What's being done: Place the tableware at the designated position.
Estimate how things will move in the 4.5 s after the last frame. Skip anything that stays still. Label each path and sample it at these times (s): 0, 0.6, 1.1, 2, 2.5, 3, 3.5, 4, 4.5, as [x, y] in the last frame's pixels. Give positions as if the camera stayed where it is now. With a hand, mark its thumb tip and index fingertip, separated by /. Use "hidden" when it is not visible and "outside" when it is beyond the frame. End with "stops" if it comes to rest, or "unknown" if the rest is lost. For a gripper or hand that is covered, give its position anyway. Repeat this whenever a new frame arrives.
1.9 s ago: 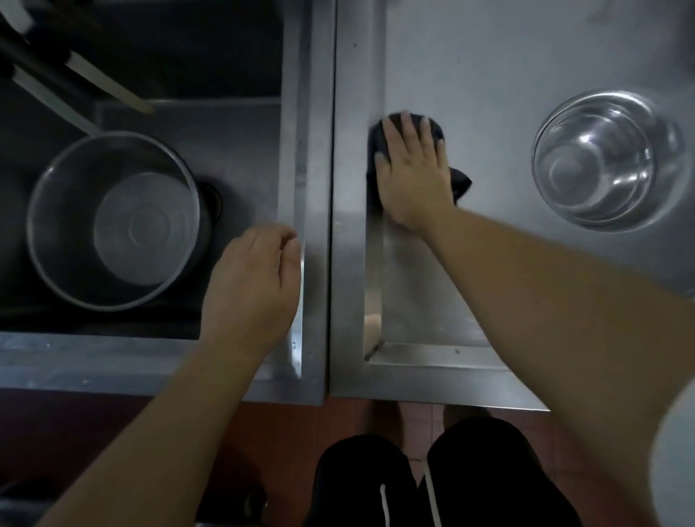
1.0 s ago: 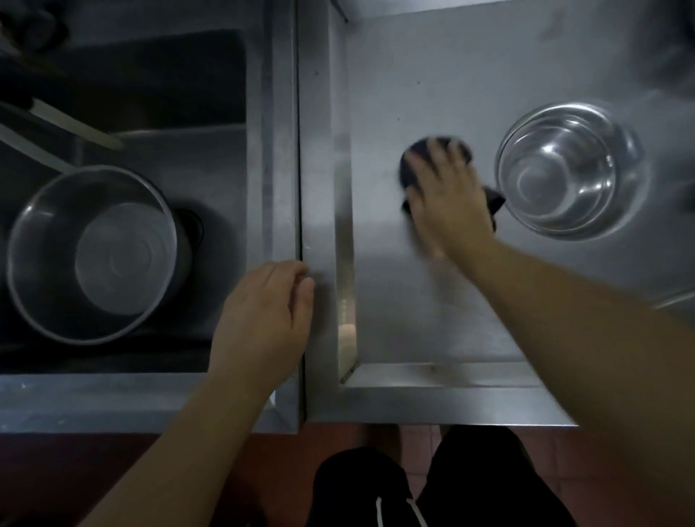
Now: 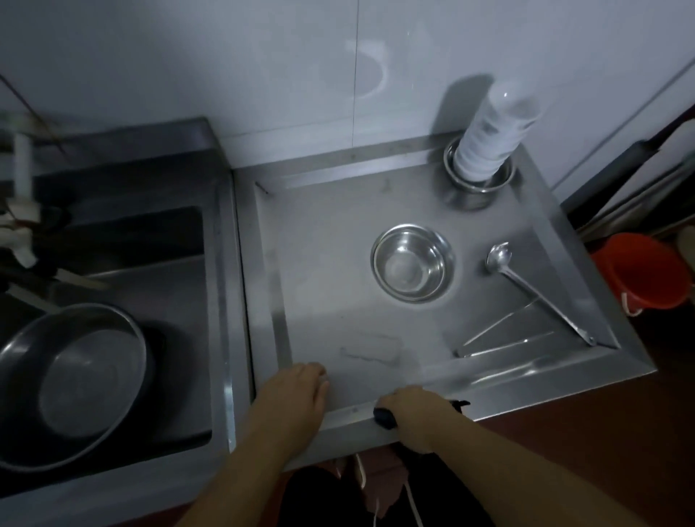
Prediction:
dark cloth: [407, 416] [523, 362] [569, 346] [554, 405] outside hidden outside outside outside
left hand: [325, 375]/[325, 364] [497, 367]/[456, 334] [511, 357]/[515, 332] [409, 381]/[439, 326] outside unknown
right hand: [403, 426]/[387, 412] [522, 326]/[503, 323] [641, 285]/[560, 303] outside outside unknown

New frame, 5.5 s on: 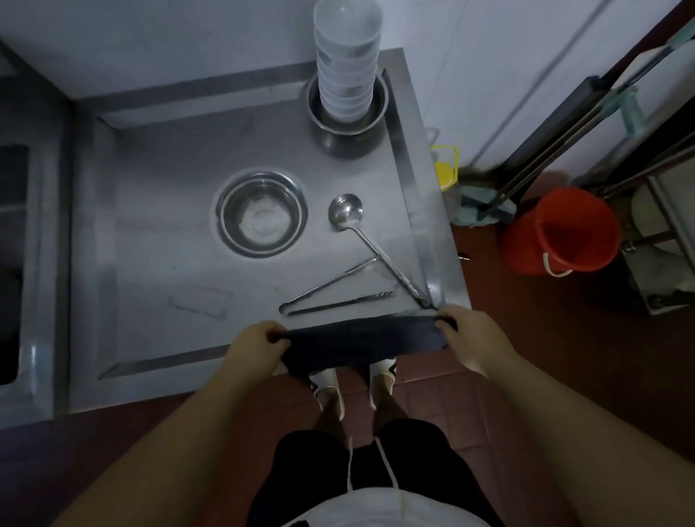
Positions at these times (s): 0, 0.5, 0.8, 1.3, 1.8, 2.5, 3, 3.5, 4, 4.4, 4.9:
metal tongs: [337, 292] [337, 292] [337, 292] [333, 292] [342, 291] [346, 290] [334, 285] [265, 267] [179, 266] [166, 324] outside
steel ladle: [377, 249] [377, 249] [377, 249] [378, 249] [374, 246] [380, 236] [399, 237] [370, 242] [309, 206] [289, 199] [193, 339]
left hand: [284, 340]/[288, 341] [271, 339]/[272, 329] [294, 354]/[301, 332] [297, 319]/[296, 305] [314, 311]/[313, 295] [334, 307]/[330, 278] [324, 301]/[314, 282] [267, 289]/[245, 288] [188, 283]/[164, 295] [188, 329]/[168, 357] outside
right hand: [441, 324]/[437, 324] [422, 318]/[424, 312] [419, 326]/[413, 323] [400, 273]/[405, 269] [387, 260]/[388, 256] [384, 233]/[394, 250] [404, 238]/[406, 257] [370, 249]/[375, 259] [322, 210]/[334, 226] [307, 209]/[319, 221] [206, 354]/[232, 354]

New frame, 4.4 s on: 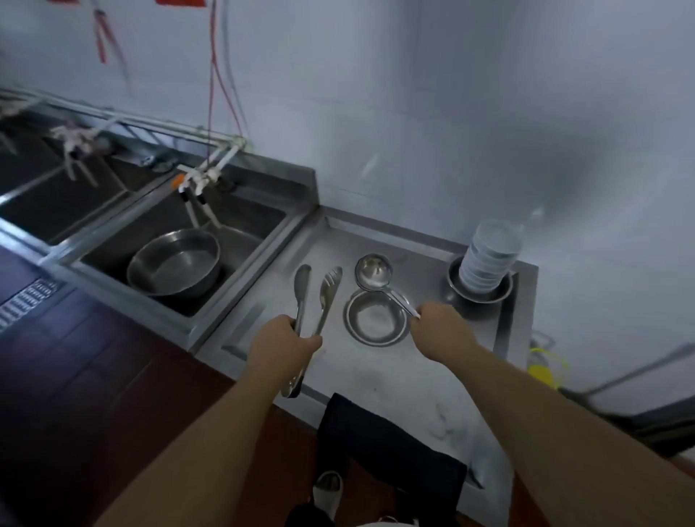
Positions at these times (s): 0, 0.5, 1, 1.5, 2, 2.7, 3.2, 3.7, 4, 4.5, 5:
metal tongs: [308, 329] [210, 413] outside hidden hidden hidden hidden hidden outside hidden hidden
steel ladle: [409, 309] [314, 346] outside outside outside outside outside outside outside outside outside
left hand: [319, 338]/[299, 345] [225, 414]/[208, 425] outside unknown
right hand: [418, 318]/[421, 329] [322, 354]/[331, 365] outside outside outside outside outside outside outside outside outside

